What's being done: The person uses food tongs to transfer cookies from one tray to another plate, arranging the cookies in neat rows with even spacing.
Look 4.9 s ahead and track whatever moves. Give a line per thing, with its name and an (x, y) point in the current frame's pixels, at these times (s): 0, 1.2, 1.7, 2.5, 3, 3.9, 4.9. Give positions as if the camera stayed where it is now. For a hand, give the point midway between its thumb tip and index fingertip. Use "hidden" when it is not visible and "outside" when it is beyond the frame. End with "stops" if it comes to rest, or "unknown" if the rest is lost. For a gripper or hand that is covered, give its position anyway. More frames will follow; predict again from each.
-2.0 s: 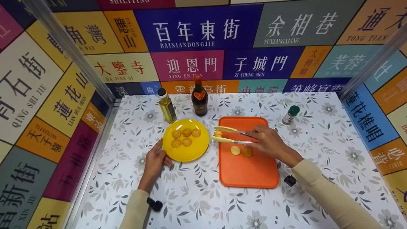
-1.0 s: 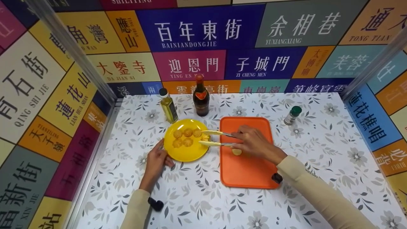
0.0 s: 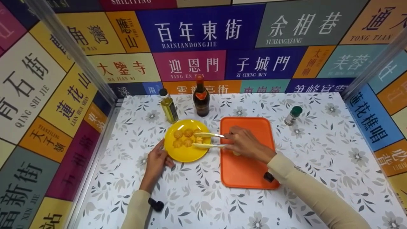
yellow-tipped metal tongs: (216, 141) (223, 140) (233, 140) (243, 138) (248, 139) (259, 149) (268, 151)
right hand: (228, 141) (235, 140) (243, 140) (254, 140) (259, 140) (273, 149) (282, 153)

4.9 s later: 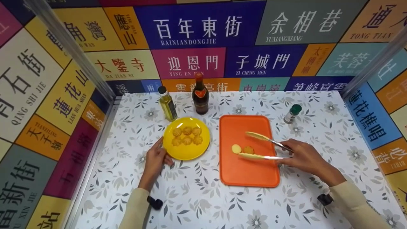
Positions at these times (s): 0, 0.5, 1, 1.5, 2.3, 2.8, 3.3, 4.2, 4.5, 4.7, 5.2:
yellow-tipped metal tongs: (267, 149) (268, 151) (270, 152) (269, 153) (268, 153) (269, 153) (267, 149) (256, 142) (253, 140) (251, 139) (244, 137)
round golden-brown cookie: (249, 151) (249, 151) (249, 151) (249, 151) (249, 151) (249, 150) (248, 146) (237, 141) (233, 139) (231, 137) (224, 137)
right hand: (281, 151) (283, 152) (283, 153) (283, 154) (283, 154) (283, 153) (282, 150) (271, 144) (268, 141) (265, 140) (258, 138)

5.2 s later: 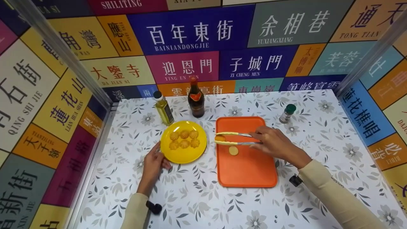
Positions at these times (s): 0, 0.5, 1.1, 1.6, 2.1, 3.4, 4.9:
yellow-tipped metal tongs: (240, 139) (232, 139) (223, 140) (216, 142) (212, 144) (197, 148) (193, 149)
round golden-brown cookie: (220, 139) (213, 140) (204, 141) (197, 143) (194, 147) (180, 152) (178, 153)
right hand: (253, 139) (245, 139) (237, 139) (229, 140) (225, 143) (209, 146) (206, 147)

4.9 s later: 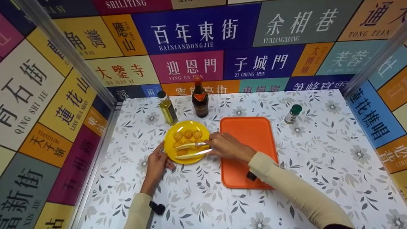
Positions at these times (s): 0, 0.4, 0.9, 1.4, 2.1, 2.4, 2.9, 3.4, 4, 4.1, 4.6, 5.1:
yellow-tipped metal tongs: (197, 149) (199, 147) (210, 143) (220, 143) (231, 141) (236, 142) (244, 143) (249, 148) (256, 155) stops
right hand: (210, 147) (213, 146) (223, 142) (233, 142) (244, 142) (249, 143) (258, 145) (263, 149) (270, 155) stops

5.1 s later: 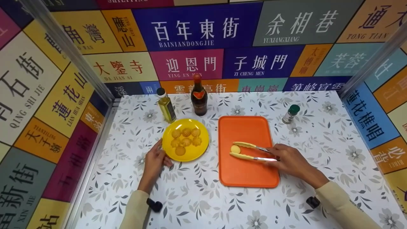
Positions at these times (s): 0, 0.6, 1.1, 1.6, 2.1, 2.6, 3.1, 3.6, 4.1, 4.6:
yellow-tipped metal tongs: (255, 153) (255, 153) (254, 152) (255, 152) (256, 153) (259, 152) (261, 153) (261, 154) (257, 150) (251, 145)
round pale yellow cookie: (235, 149) (235, 150) (235, 149) (237, 149) (238, 149) (240, 150) (240, 150) (240, 149) (236, 145) (231, 142)

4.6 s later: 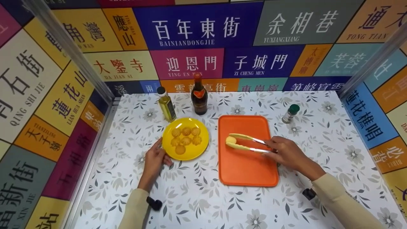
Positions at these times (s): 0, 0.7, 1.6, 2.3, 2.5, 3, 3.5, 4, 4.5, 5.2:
yellow-tipped metal tongs: (251, 144) (244, 142) (233, 143) (227, 144) (224, 143) (219, 145) (213, 146) (211, 146) (210, 146) (223, 141)
round pale yellow cookie: (231, 141) (224, 140) (213, 142) (207, 143) (204, 144) (199, 145) (194, 147) (190, 148) stops
right hand: (266, 146) (259, 144) (247, 144) (240, 144) (237, 144) (231, 144) (227, 146) (224, 147) (224, 146) (235, 142)

